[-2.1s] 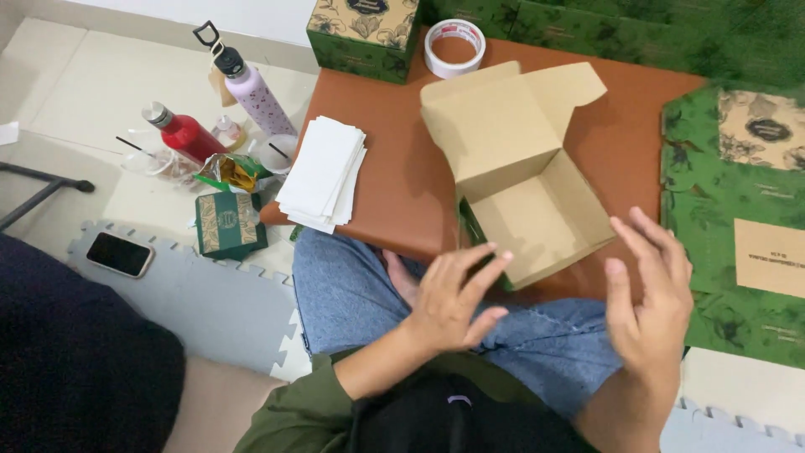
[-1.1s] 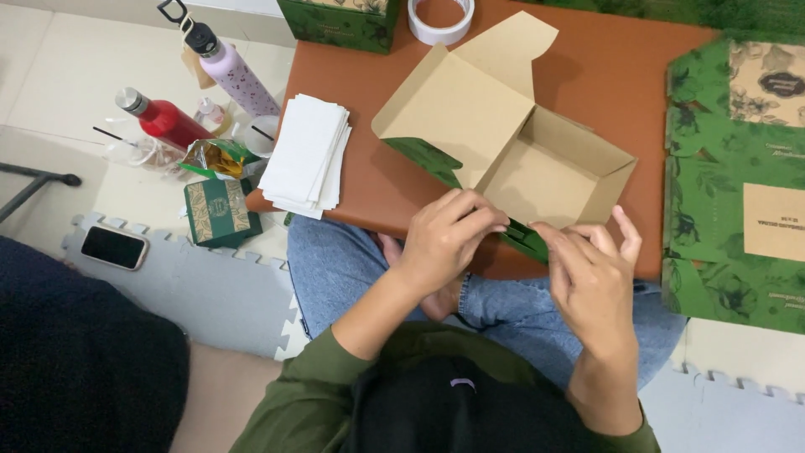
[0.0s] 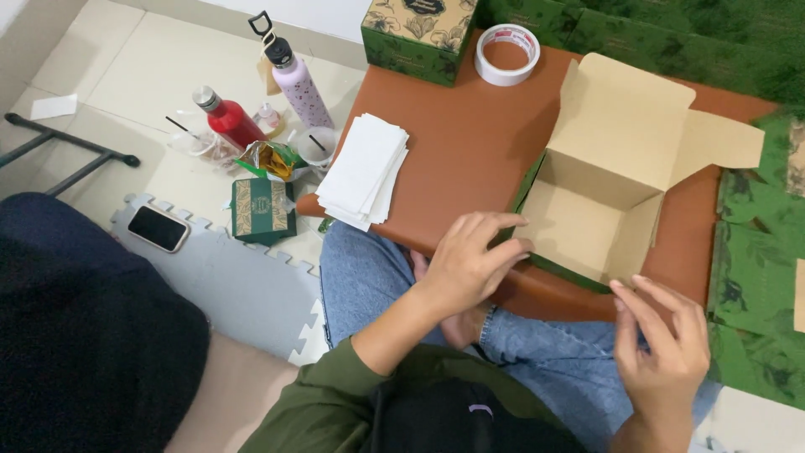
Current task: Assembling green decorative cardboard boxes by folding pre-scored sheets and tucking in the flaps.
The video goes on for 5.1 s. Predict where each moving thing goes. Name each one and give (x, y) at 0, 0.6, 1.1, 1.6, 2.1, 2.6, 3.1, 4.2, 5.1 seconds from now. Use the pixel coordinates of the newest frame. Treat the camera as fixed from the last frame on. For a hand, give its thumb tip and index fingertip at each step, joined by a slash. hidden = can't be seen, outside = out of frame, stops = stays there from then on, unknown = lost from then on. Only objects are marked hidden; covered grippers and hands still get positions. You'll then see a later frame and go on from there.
green and tan floral cardboard box: (604, 189) (605, 188) (605, 184) (598, 183) (598, 183) (598, 183) (598, 183) (598, 183) (590, 180)
white paper sheet: hidden hidden hidden hidden (339, 165) (399, 227) (565, 192) (563, 199) (563, 174)
left hand: (521, 255)/(526, 247) (518, 254)/(535, 238) (512, 251)/(536, 236) (394, 224)/(392, 195) (306, 205)/(312, 180) (393, 233)/(360, 171) (520, 210)/(528, 171) (536, 194)/(529, 186) (560, 116)/(562, 67)
right hand: (621, 304)/(619, 287) (627, 295)/(623, 277) (627, 290)/(625, 275) (456, 265)/(452, 250) (360, 206)/(360, 200) (468, 242)/(466, 241) (599, 239)/(597, 219) (592, 206)/(590, 207) (712, 145)/(750, 99)

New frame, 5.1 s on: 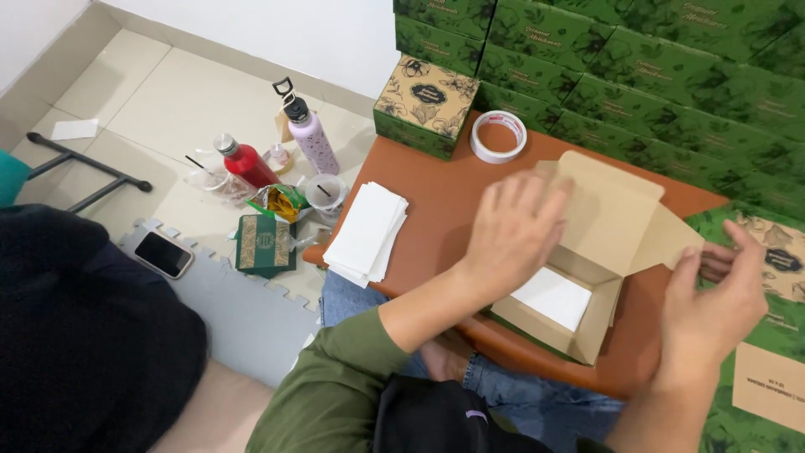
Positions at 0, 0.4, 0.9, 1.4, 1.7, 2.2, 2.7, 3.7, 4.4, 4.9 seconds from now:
green and tan floral cardboard box: (581, 271) (582, 272) (574, 298) (569, 298) (568, 295) (562, 296) (565, 293) stops
left hand: (558, 216)/(563, 177) (523, 231)/(519, 211) (504, 278)/(518, 224) (492, 292)/(511, 226) (493, 294)/(511, 229) (489, 279)/(497, 219) (498, 299)/(503, 237) (520, 330)/(523, 311) (527, 324)/(517, 322) (522, 317)/(515, 314)
right hand: (696, 257)/(731, 224) (663, 300)/(691, 281) (635, 338)/(657, 297) (620, 343)/(647, 301) (622, 347)/(643, 298) (619, 372)/(626, 299) (614, 364)/(627, 301) (609, 354)/(626, 334) (613, 360)/(633, 353) (613, 357)/(627, 347)

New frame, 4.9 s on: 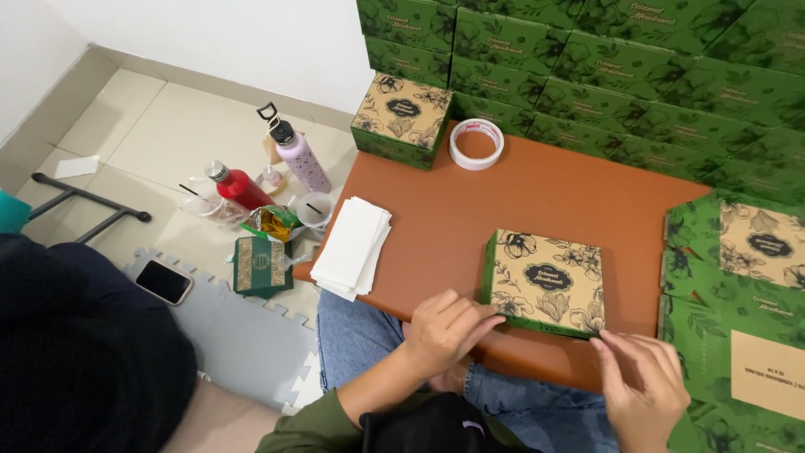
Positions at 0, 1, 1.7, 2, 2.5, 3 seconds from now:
green and tan floral cardboard box: (545, 283) (567, 282) (546, 259) (437, 139) (380, 90) (387, 89)
left hand: (499, 314)/(492, 311) (499, 311)/(510, 289) (477, 294)/(485, 282) (376, 173)/(379, 159) (353, 127)/(316, 83) (353, 130)/(340, 104)
right hand: (595, 346)/(607, 335) (605, 353)/(612, 342) (591, 327)/(594, 318) (487, 193)/(489, 189) (413, 157)/(427, 94) (418, 153)/(419, 96)

